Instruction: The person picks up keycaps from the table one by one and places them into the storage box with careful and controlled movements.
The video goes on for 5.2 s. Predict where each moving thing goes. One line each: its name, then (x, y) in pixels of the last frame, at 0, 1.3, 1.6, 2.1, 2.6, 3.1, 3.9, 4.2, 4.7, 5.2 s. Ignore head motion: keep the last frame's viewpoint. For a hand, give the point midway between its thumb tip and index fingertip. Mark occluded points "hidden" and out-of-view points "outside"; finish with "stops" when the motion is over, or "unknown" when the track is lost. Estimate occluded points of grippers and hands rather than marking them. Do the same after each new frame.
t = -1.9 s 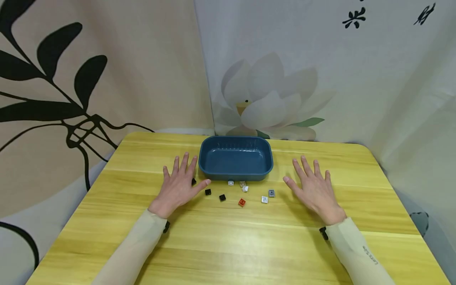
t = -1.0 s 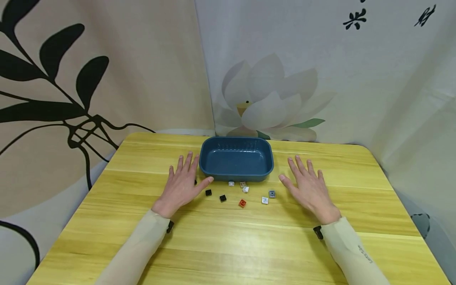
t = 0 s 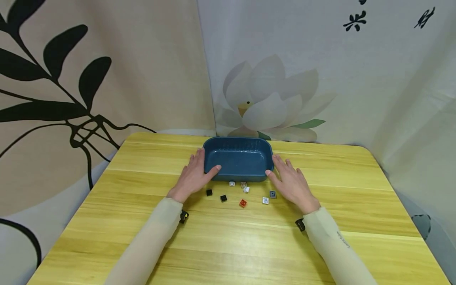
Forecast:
gray keycap: (273, 194) (273, 194) (273, 194) (273, 195) (275, 197) (277, 186) (267, 165) (265, 162) (260, 159) (254, 160)
left hand: (207, 156) (216, 154) unknown
right hand: (266, 163) (275, 179) (269, 187) (265, 196) (269, 198) (270, 187) (259, 165) (257, 161) (252, 159) (247, 159)

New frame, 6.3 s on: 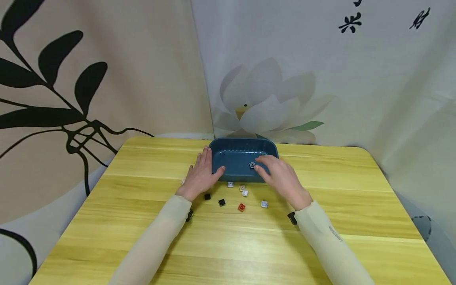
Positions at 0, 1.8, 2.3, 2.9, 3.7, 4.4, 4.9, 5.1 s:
white keycap: (264, 204) (264, 204) (264, 205) (264, 205) (265, 200) (267, 188) (264, 174) (262, 168)
right hand: (251, 165) (252, 201) (254, 206) (257, 206) (260, 200) (260, 188) (257, 175) (255, 169)

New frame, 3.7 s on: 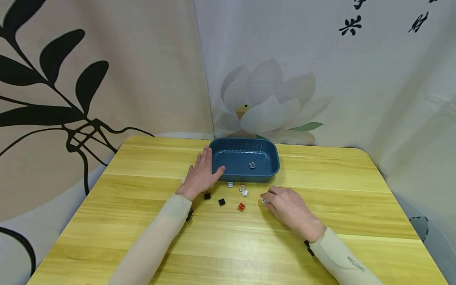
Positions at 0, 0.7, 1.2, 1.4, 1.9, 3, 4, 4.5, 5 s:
white keycap: (265, 200) (267, 188) (265, 173) (262, 168) (256, 159) stops
right hand: (260, 200) (261, 188) (258, 175) (255, 169) (250, 159) (246, 159) (237, 192) (230, 204) (229, 210)

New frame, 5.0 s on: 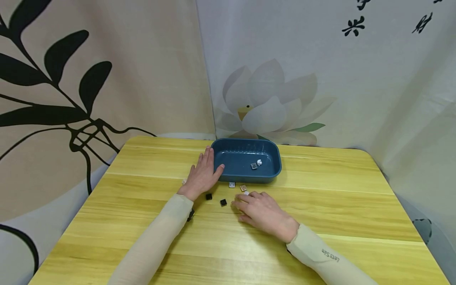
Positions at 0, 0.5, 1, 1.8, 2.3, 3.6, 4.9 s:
red keycap: hidden hidden hidden (252, 191) (259, 176) hidden (258, 171)
right hand: (231, 210) (235, 213) (238, 211) (245, 192) (251, 178) (249, 165) (245, 167)

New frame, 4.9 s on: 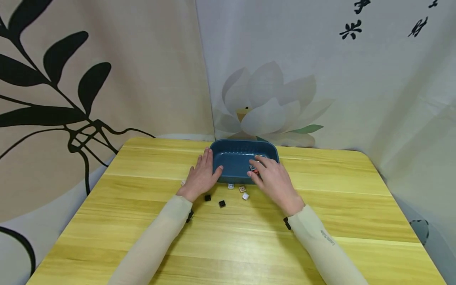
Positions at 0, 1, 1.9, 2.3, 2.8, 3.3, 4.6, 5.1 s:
white keycap: (245, 196) (245, 196) hidden hidden hidden hidden (250, 165) (250, 164)
right hand: (244, 168) (235, 198) (236, 201) (241, 203) (244, 200) (249, 188) (244, 167) (243, 166)

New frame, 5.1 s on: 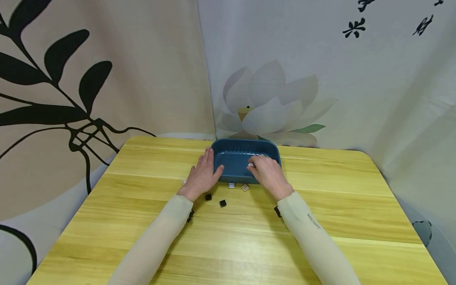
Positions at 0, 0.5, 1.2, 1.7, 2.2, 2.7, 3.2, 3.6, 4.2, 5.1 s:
blue storage box: (246, 162) (246, 162) (243, 162) (249, 163) (261, 165) stops
cream keycap: (184, 182) (184, 182) (184, 182) (184, 182) (184, 182) hidden hidden hidden (185, 180) (194, 173)
right hand: (244, 166) (240, 167) (265, 151) (271, 155) unknown

